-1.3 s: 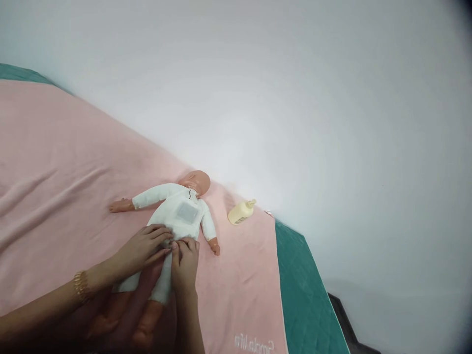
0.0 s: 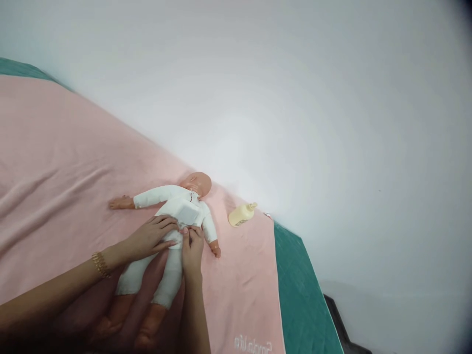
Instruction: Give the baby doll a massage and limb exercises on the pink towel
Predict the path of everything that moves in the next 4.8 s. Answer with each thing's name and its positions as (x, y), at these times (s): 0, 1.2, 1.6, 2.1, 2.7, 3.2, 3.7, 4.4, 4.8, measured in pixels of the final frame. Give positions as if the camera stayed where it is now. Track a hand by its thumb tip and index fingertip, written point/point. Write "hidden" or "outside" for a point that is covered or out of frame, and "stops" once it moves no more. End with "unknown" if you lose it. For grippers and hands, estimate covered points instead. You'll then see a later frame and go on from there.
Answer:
left hand: (176, 242)/(180, 231) (188, 211)/(192, 207) (186, 210)/(189, 210) (186, 209)/(190, 207) (192, 206)/(193, 203) (165, 231)/(173, 235) (165, 245)/(169, 251) (166, 229)/(170, 239) (176, 227)/(176, 237)
right hand: (186, 229)/(178, 232) (194, 211)/(191, 206) (192, 211)/(186, 209) (188, 205)/(194, 199) (193, 206)/(190, 201) (193, 236)/(182, 233) (184, 246)/(173, 247) (189, 237)/(178, 238) (188, 232)/(178, 233)

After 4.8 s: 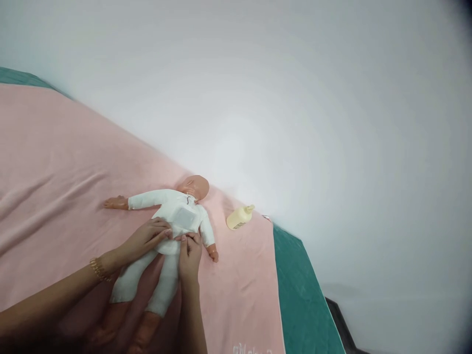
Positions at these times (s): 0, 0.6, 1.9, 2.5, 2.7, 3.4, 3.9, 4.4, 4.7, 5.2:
left hand: (172, 231)/(172, 241) (179, 224)/(178, 232) (186, 205)/(186, 209) (185, 208)/(189, 205) (186, 207)/(190, 206) (167, 239)/(166, 247) (163, 235)/(165, 244) (170, 234)/(169, 239) (171, 232)/(174, 233) (172, 229)/(177, 228)
right hand: (185, 236)/(174, 238) (189, 227)/(179, 230) (196, 207)/(188, 209) (192, 208)/(188, 205) (191, 206)/(186, 206) (179, 240)/(168, 249) (182, 239)/(171, 242) (183, 234)/(171, 238) (187, 230)/(176, 233) (190, 226)/(180, 229)

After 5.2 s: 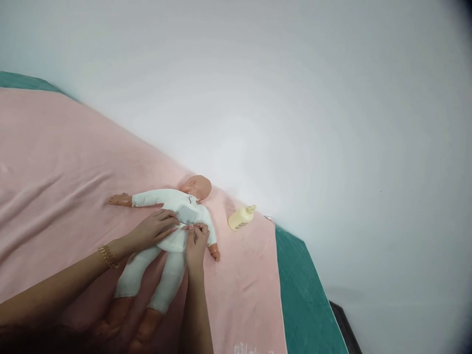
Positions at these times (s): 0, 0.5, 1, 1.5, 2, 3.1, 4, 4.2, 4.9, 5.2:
left hand: (175, 228)/(179, 228) (181, 215)/(181, 219) (186, 210)/(186, 213) (189, 209)/(188, 209) (187, 208)/(190, 205) (166, 247)/(169, 251) (167, 236)/(172, 238) (169, 236)/(174, 238) (175, 231)/(178, 232) (181, 215)/(182, 217)
right hand: (192, 226)/(182, 228) (197, 216)/(187, 220) (193, 210)/(185, 213) (193, 210)/(186, 211) (188, 211)/(188, 204) (181, 247)/(169, 251) (188, 238)/(178, 237) (186, 236)/(176, 237) (187, 230)/(177, 232) (194, 215)/(186, 215)

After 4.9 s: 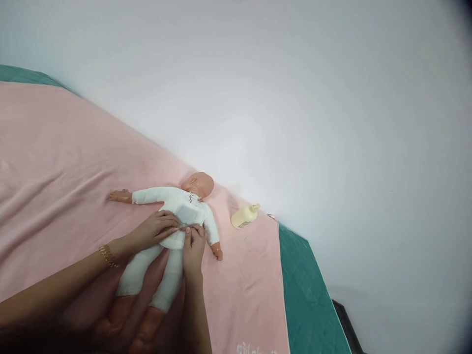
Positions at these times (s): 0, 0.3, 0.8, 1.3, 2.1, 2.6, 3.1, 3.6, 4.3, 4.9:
left hand: (178, 229)/(181, 230) (183, 213)/(185, 215) (189, 209)/(189, 208) (190, 206)/(188, 206) (183, 205)/(187, 201) (171, 238)/(172, 243) (172, 235)/(173, 240) (175, 232)/(173, 236) (175, 225)/(177, 227) (178, 217)/(184, 215)
right hand: (189, 228)/(179, 230) (196, 213)/(189, 213) (196, 207)/(188, 209) (194, 206)/(187, 207) (201, 210)/(195, 205) (184, 243)/(174, 245) (186, 239)/(176, 242) (185, 234)/(176, 237) (190, 227)/(179, 229) (198, 220)/(190, 219)

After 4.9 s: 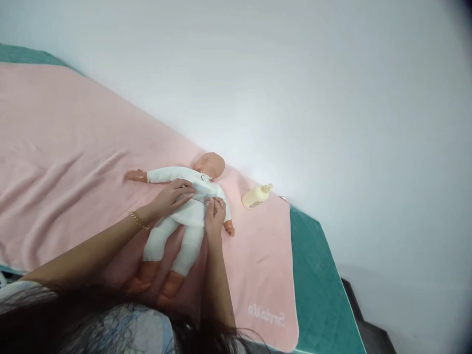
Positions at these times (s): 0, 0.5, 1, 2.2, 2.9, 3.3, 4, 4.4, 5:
left hand: (192, 195)/(197, 194) (203, 190)/(202, 191) (202, 187)/(202, 186) (183, 215)/(187, 218) (184, 214)/(189, 214) (184, 211)/(189, 213) (190, 202)/(194, 205) (193, 193)/(193, 200) (202, 186)/(204, 187)
right hand: (211, 199)/(204, 198) (207, 189)/(201, 191) (206, 187)/(202, 186) (201, 219)/(191, 218) (201, 217)/(192, 215) (199, 214)/(191, 214) (205, 205)/(196, 205) (209, 197)/(200, 198) (208, 187)/(202, 189)

